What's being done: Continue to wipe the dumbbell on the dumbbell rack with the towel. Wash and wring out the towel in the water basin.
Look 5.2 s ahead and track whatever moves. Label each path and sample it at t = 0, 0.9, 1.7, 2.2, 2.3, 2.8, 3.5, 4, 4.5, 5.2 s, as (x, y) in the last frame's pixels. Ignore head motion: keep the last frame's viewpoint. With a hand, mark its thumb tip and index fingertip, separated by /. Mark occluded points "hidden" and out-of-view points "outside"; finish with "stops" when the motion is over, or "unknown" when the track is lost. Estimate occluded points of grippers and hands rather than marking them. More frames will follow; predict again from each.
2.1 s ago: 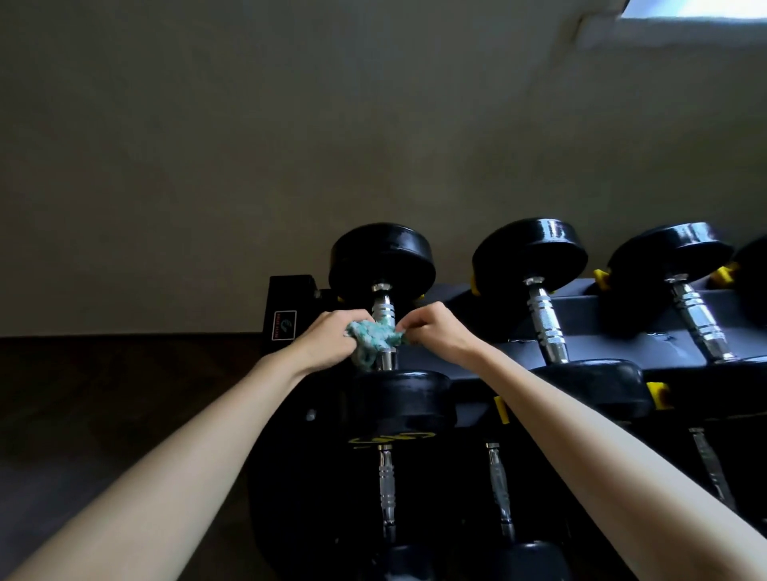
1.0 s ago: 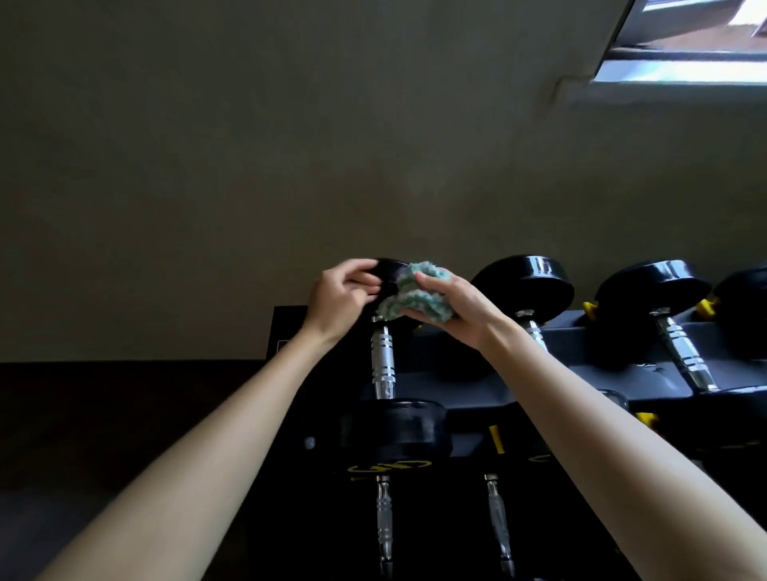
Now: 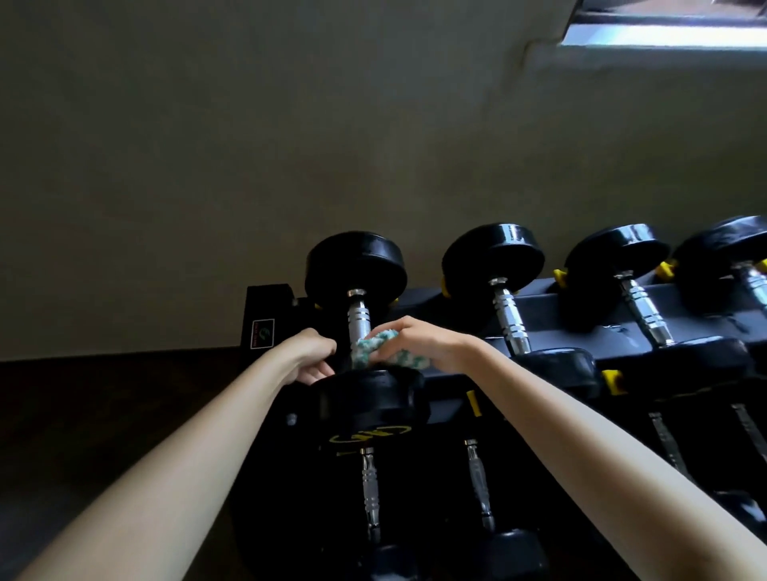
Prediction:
green and white striped towel: (386, 350) outside hidden hidden hidden outside outside outside outside outside
left hand: (328, 349)/(329, 358) outside unknown
right hand: (371, 360)/(358, 349) outside unknown

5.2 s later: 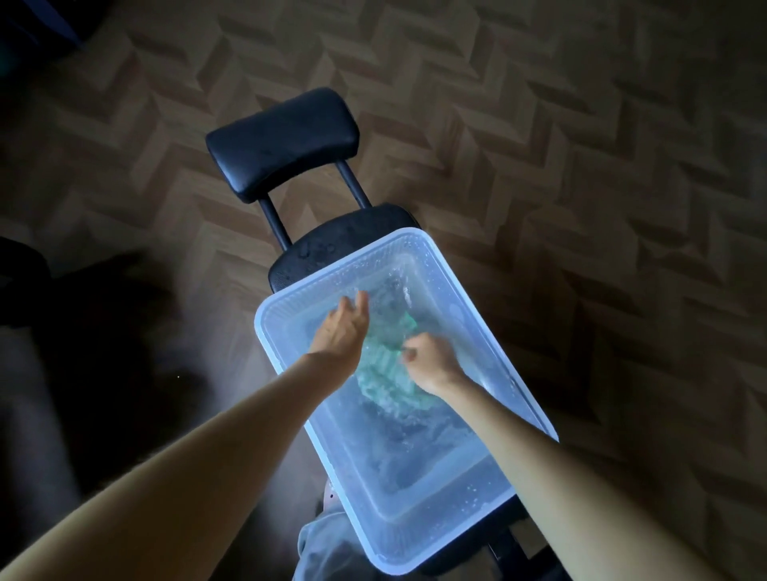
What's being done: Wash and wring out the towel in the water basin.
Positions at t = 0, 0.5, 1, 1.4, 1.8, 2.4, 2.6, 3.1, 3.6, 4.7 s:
green and white striped towel: (388, 369) (387, 372) (385, 379) (391, 395) (406, 337) (392, 343) (378, 322) (389, 329) (404, 320) (396, 342)
left hand: (341, 335)/(358, 289) (342, 358)/(351, 338) (337, 374)/(347, 360) (394, 326)/(399, 330) (402, 394)/(410, 352) (380, 345)/(390, 335) (363, 335)/(368, 325) (355, 330)/(374, 312) (390, 321)/(399, 288) (378, 385)/(378, 360)
right hand: (411, 349)/(402, 368) (402, 369)/(392, 365) (396, 402)/(388, 406) (394, 363)/(384, 355) (419, 317)/(422, 315) (355, 390)/(388, 288) (359, 353)/(367, 330) (376, 376)/(385, 310) (376, 365)/(390, 351) (397, 328)/(389, 315)

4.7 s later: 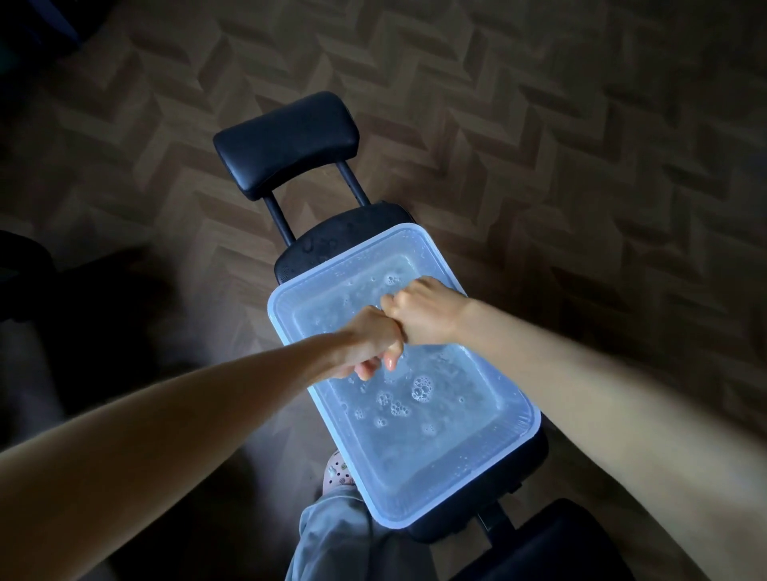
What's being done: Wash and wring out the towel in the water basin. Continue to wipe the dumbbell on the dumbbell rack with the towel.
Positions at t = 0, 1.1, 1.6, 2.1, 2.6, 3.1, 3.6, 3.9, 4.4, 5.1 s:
green and white striped towel: (394, 326) (295, 259) hidden hidden hidden hidden hidden hidden hidden hidden
left hand: (378, 363)/(379, 340) (264, 312)/(266, 230) unknown
right hand: (395, 314)/(388, 303) (307, 325)/(287, 251) unknown

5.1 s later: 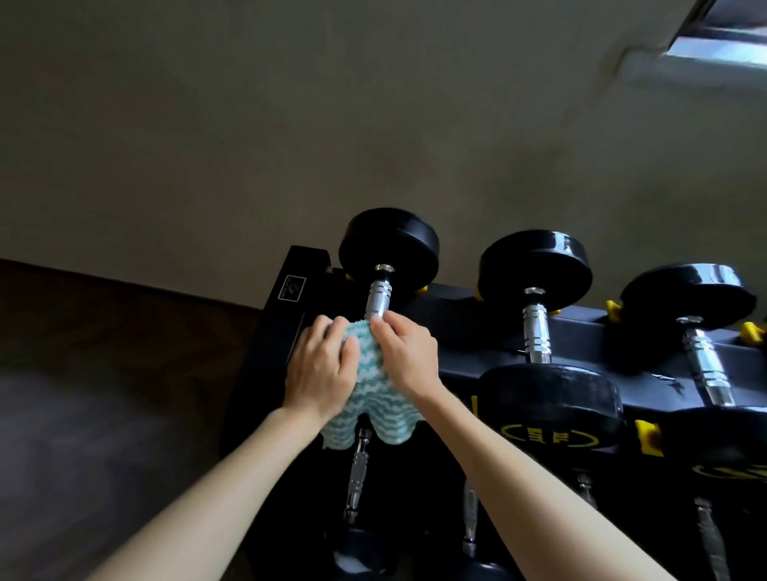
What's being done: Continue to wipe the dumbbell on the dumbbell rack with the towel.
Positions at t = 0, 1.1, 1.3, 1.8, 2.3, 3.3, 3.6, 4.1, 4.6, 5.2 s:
green and white striped towel: (369, 386) (383, 334) (375, 338) (383, 359) (567, 402) (572, 434) (580, 430) (580, 424) (591, 430) (548, 338)
left hand: (349, 334)/(347, 340) (377, 273)/(386, 286) (375, 300)/(376, 321) (392, 307)/(380, 330) (541, 349)/(529, 353) (618, 385)/(605, 382) (595, 368)/(571, 384) (545, 345)/(535, 360) (588, 391)/(559, 369) (527, 284)/(496, 269)
right hand: (370, 314)/(385, 344) (401, 288)/(412, 291) (395, 315)/(393, 322) (409, 344)/(418, 352) (638, 372)/(643, 376) (593, 402)/(590, 406) (605, 370)/(570, 374) (552, 347)/(596, 378) (607, 382)/(597, 375) (569, 293)/(591, 302)

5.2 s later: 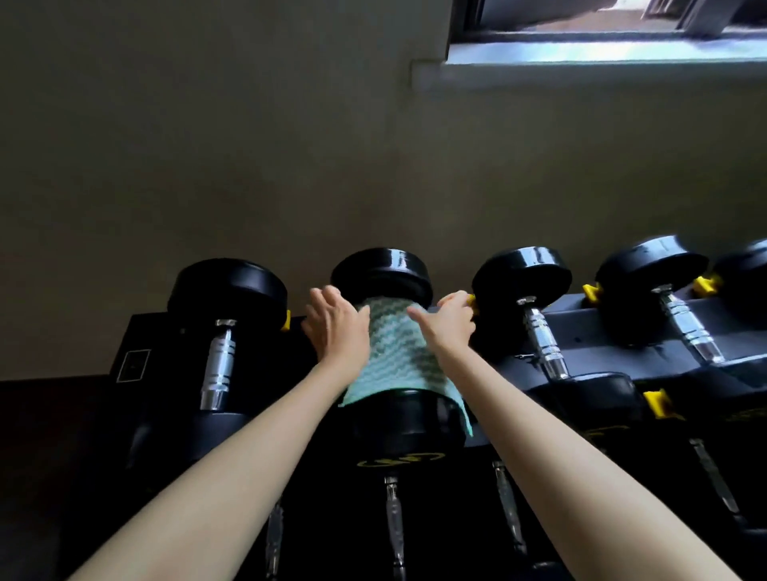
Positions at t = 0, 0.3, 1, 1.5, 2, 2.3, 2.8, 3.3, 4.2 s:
green and white striped towel: (398, 353) (393, 360) (391, 391) outside outside outside outside outside outside
left hand: (364, 306)/(334, 297) (380, 324)/(374, 339) (357, 347)/(366, 364) (123, 563)/(224, 548) outside outside outside outside/(219, 578) outside
right hand: (408, 305)/(433, 307) (384, 331)/(377, 344) (393, 360)/(399, 375) outside outside outside outside outside outside

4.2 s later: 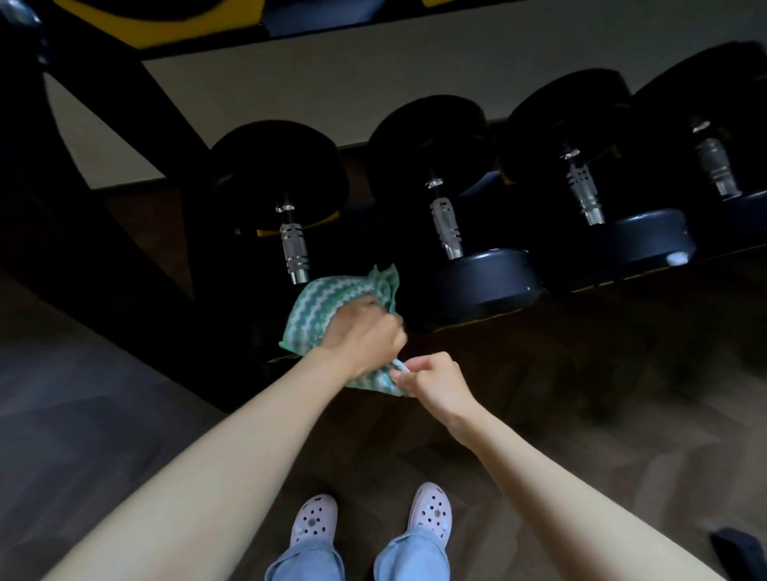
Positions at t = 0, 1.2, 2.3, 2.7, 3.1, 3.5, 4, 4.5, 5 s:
green and white striped towel: (342, 326) (429, 320) (538, 258) (481, 244) (499, 283) (525, 335) (511, 267) (483, 253) outside
left hand: (395, 326)/(386, 333) (406, 300)/(388, 221) (409, 283)/(384, 253) (395, 288)/(376, 253) (398, 300)/(382, 270) (397, 307)/(388, 277) (401, 312)/(382, 281) (456, 221)/(469, 236) (599, 235)/(587, 208)
right hand: (391, 369)/(389, 386) (437, 295)/(413, 294) (544, 239)/(519, 261) (475, 226)/(465, 246) (526, 277)/(521, 278) (580, 311)/(536, 305) (520, 265)/(508, 254) (529, 229)/(481, 217) outside

